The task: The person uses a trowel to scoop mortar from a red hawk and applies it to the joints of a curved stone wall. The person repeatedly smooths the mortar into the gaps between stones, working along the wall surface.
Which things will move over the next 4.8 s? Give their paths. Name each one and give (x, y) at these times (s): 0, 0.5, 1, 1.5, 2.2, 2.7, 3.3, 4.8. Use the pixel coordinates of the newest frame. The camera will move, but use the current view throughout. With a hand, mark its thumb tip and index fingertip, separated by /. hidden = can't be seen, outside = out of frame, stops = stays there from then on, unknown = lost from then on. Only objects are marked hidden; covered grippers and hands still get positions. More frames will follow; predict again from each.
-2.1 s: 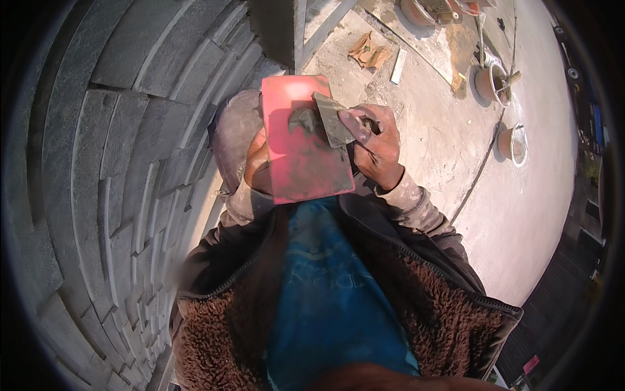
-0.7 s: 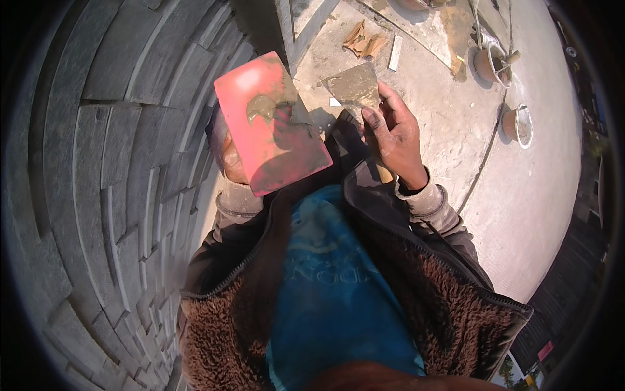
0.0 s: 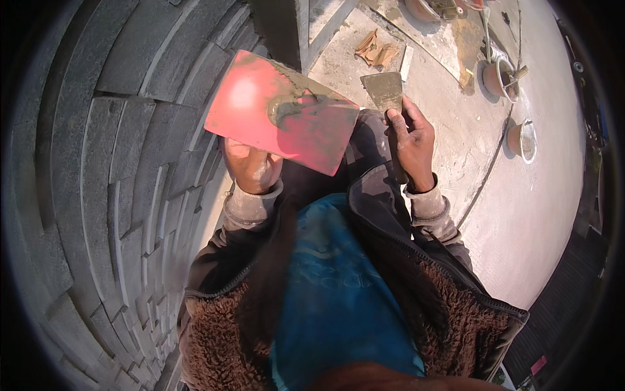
red rectangular mortar hawk: (282, 110) (257, 99) (260, 107) (289, 106) (246, 133) (247, 130) (254, 128) (255, 125)
wooden-handled metal trowel: (391, 107) (331, 133) (359, 99) outside outside outside outside hidden
left hand: (265, 145)/(255, 105) (263, 129)/(216, 106) (267, 136)/(232, 110) (286, 126)/(265, 104) (235, 163)/(221, 133) (238, 151)/(225, 133) (239, 148)/(228, 131) (243, 148)/(231, 122)
right hand: (390, 117)/(390, 95) (336, 143)/(345, 120) (352, 114)/(357, 97) outside outside outside unknown

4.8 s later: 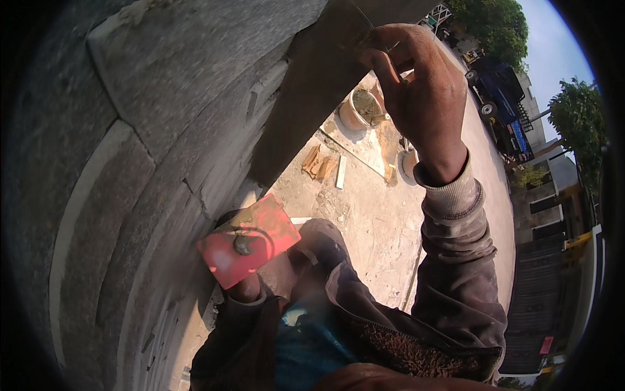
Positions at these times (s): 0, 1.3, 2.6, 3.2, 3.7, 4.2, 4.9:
wooden-handled metal trowel: (365, 37) (386, 25) (341, 79) (322, 79) (311, 89) (351, 74) (350, 59)
left hand: (241, 263)/(222, 237) (240, 264)/(222, 233) (235, 264)/(214, 239) (238, 272)/(221, 245) (239, 275)/(225, 245) (238, 268)/(217, 238) (233, 278)/(219, 238)
right hand: (373, 54)/(378, 40) (401, 26)/(411, 9) (345, 70)/(372, 60) (331, 66)/(356, 68) (320, 81)/(342, 83) (351, 86)/(365, 78) (358, 66)/(369, 50)

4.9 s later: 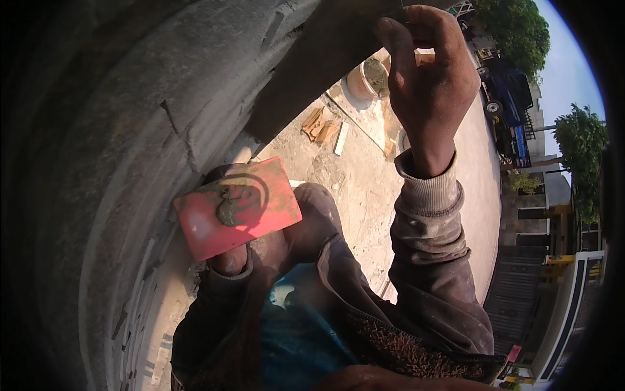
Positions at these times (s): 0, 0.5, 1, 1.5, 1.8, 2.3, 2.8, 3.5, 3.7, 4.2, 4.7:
wooden-handled metal trowel: (389, 14) (381, 11) (386, 12) (388, 16) (381, 14) (388, 19) (372, 22) (346, 28) (365, 40) (364, 15) (369, 16)
right hand: (396, 23)/(413, 9) (400, 10)/(410, 9) (407, 11)/(422, 9) (382, 26)/(406, 21) (381, 24)/(410, 21) (384, 29)/(413, 26) (384, 17)/(400, 16) (358, 28)/(381, 35) (374, 48)/(389, 50) (376, 24)/(397, 18) (389, 8)/(401, 14)

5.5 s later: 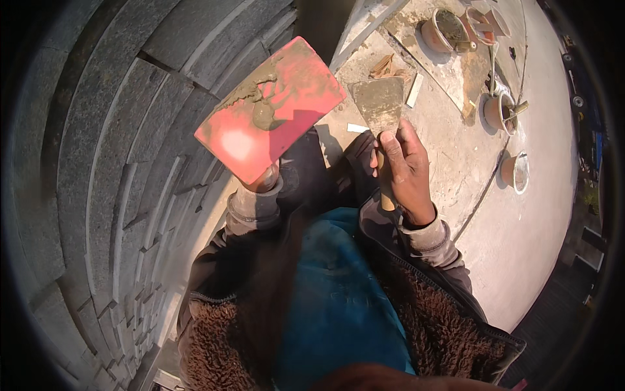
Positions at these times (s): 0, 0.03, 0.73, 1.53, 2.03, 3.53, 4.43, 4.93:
red rectangular mortar hawk: (270, 109) (269, 109) (272, 102) (305, 121) (301, 122) (302, 122) (299, 122) (270, 141)
wooden-handled metal trowel: (384, 123) (382, 128) (354, 134) outside outside outside outside outside
left hand: (262, 149)/(224, 113) (263, 147)/(223, 111) (290, 114)/(256, 86) (307, 128)/(297, 115) (296, 131)/(292, 119) (294, 138)/(286, 118) (296, 148)/(293, 111) (262, 172)/(257, 141)
right hand: (395, 130)/(389, 113) (382, 139)/(374, 128) (350, 150)/(349, 137) outside outside outside outside outside

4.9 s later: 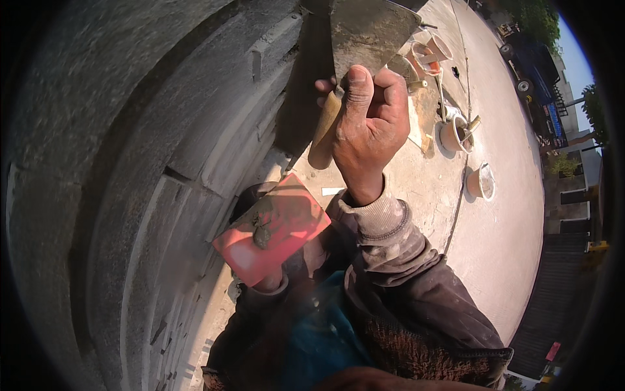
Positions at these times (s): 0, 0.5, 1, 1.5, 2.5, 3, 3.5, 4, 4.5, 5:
red rectangular mortar hawk: (271, 229) (268, 236) (263, 241) (264, 239) (261, 240) (262, 243) (263, 241) (265, 239) (264, 237) (265, 231)
wooden-handled metal trowel: (350, 63) (333, 33) (327, 38) (343, 47) (328, 36) (328, 40) (329, 52) (408, 40) (376, 29) (393, 29)
left hand: (269, 260)/(257, 230) (245, 274)/(223, 240) (247, 283)/(214, 245) (244, 276)/(219, 246) (246, 275)/(210, 246) (242, 275)/(217, 251) (252, 278)/(224, 248) (258, 272)/(226, 241) (258, 279)/(231, 239) (255, 266)/(236, 234)
right hand: (355, 68)/(353, 78) (339, 37)/(341, 49) (328, 46)/(336, 60) (344, 53)/(347, 60) (339, 32)/(334, 50) (342, 39)/(336, 58) (335, 53)/(338, 74) (409, 53)/(411, 44) (396, 29)/(403, 24) (388, 46)/(395, 37)

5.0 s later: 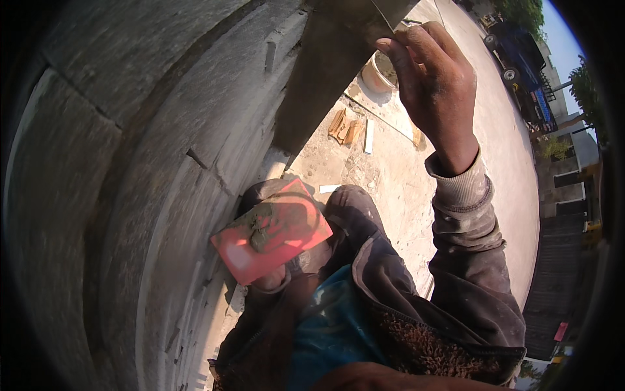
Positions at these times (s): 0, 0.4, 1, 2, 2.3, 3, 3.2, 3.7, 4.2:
red rectangular mortar hawk: (271, 231) (284, 236) (323, 226) (284, 248) (282, 252) hidden hidden hidden hidden
wooden-handled metal trowel: (387, 30) (391, 155) (365, 216) (335, 60) (324, 53) (340, 69) (359, 74) (388, 49) (389, 41)
left hand: (264, 266)/(243, 236) (257, 245)/(275, 221) (289, 237)/(315, 211) (254, 251)/(277, 223) (251, 252)/(274, 224) unknown
right hand: (382, 46)/(389, 38) (399, 143)/(394, 154) (368, 210)/(374, 220) (339, 92)/(327, 67) (328, 76)/(318, 56) (335, 96)/(341, 74) (362, 99)/(368, 71) (398, 69)/(395, 46) (396, 61)/(397, 42)

